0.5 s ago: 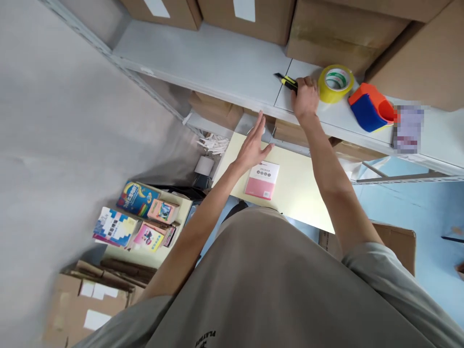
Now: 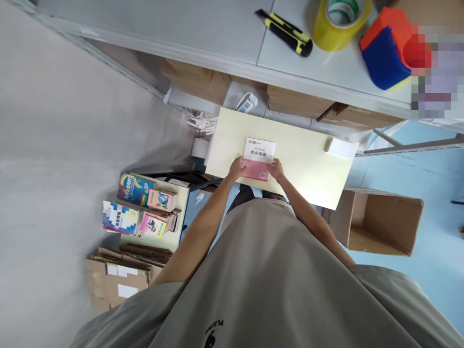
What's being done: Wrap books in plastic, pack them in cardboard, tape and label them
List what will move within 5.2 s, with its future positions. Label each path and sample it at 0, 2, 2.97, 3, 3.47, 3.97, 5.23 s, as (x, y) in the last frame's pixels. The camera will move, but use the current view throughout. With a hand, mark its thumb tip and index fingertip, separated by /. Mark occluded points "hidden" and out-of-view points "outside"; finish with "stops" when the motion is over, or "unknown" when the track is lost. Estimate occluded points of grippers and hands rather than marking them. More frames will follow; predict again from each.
pink and white book: (257, 159) (279, 141) (255, 140) (254, 140) (253, 131) (239, 136) (223, 134)
left hand: (252, 162)/(248, 156) (272, 155)/(273, 153) (236, 146)/(241, 142) (237, 144)/(240, 137) (260, 152)/(260, 135) (219, 142)/(227, 129) (215, 144)/(217, 141)

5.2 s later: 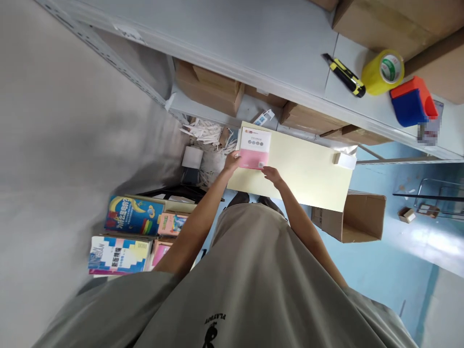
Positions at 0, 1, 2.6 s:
left hand: (243, 158)/(243, 155) (187, 308)/(192, 299) outside
right hand: (259, 171)/(260, 171) (209, 271)/(208, 263) (179, 333)/(181, 307)

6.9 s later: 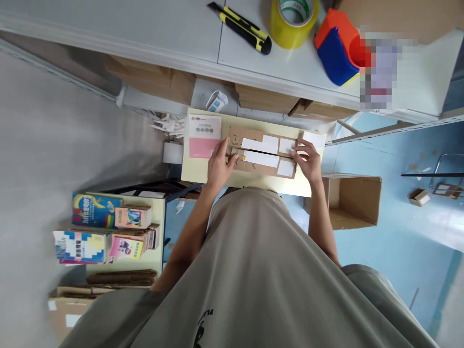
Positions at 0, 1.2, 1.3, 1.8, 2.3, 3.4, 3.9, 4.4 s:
orange and blue tape dispenser: (341, 47) (341, 47) (341, 47) (341, 47) (341, 47) (267, 156) (247, 169) (255, 179)
left hand: (238, 153)/(228, 138) (238, 153)/(240, 150) (244, 154)/(247, 150) (241, 151)/(243, 148) (242, 129)/(248, 125) (260, 172)/(258, 170) (233, 152)/(242, 155) (241, 162)/(240, 165)
right hand: (292, 150)/(291, 150) (289, 155)/(289, 154) (294, 157)/(294, 156) (290, 154)/(290, 154) (305, 137)/(306, 130) (261, 164)/(265, 164) (245, 179)/(260, 177) (249, 183)/(272, 186)

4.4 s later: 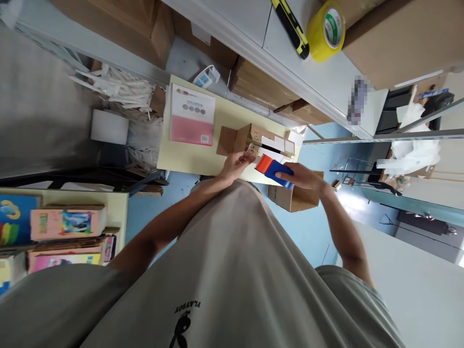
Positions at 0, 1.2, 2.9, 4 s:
small cardboard box with white labels: (262, 145) (261, 150) (266, 154) (258, 155)
orange and blue tape dispenser: (276, 171) (277, 142) (280, 157) hidden
left hand: (252, 154)/(249, 156) (249, 148)/(241, 134) (253, 147)/(248, 149) (239, 147)/(235, 146)
right hand: (273, 175)/(284, 177) (266, 141)/(283, 145) (278, 160)/(282, 156) unknown

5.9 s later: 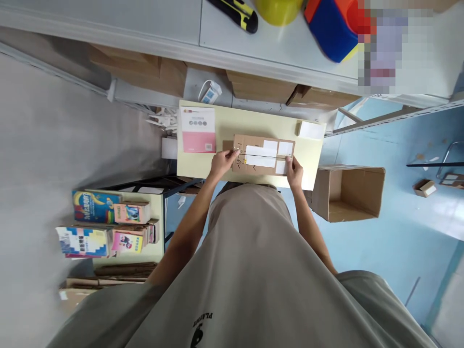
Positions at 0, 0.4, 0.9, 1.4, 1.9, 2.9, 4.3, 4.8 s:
small cardboard box with white labels: (263, 156) (265, 137) (253, 142) (254, 124) (255, 132) (257, 129) (243, 133) (250, 135)
left hand: (241, 149)/(233, 161) (234, 147)/(231, 146) (223, 154)/(225, 152) unknown
right hand: (288, 156)/(286, 157) (296, 156)/(298, 153) (285, 158)/(284, 153) (286, 145)/(287, 141) (293, 147)/(300, 140) (287, 110)/(284, 111) (223, 130)/(226, 132) (249, 133)/(250, 135)

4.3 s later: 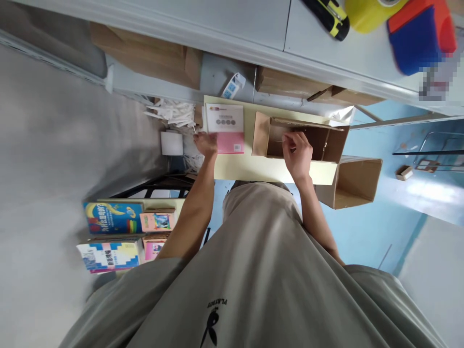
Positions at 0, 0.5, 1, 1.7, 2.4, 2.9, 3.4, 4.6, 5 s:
pink and white book: hidden hidden (237, 114) (337, 142) (304, 144) (304, 146) (304, 146) hidden hidden
small cardboard box with white labels: (301, 138) (301, 139) (299, 134) (302, 138) (299, 141) (299, 141) (304, 142) (295, 148) (298, 150)
right hand: (284, 136)/(278, 136) (303, 138)/(298, 138) (311, 135)/(314, 118) (327, 137)/(323, 118) (334, 141)/(331, 126) (320, 150)/(311, 145) unknown

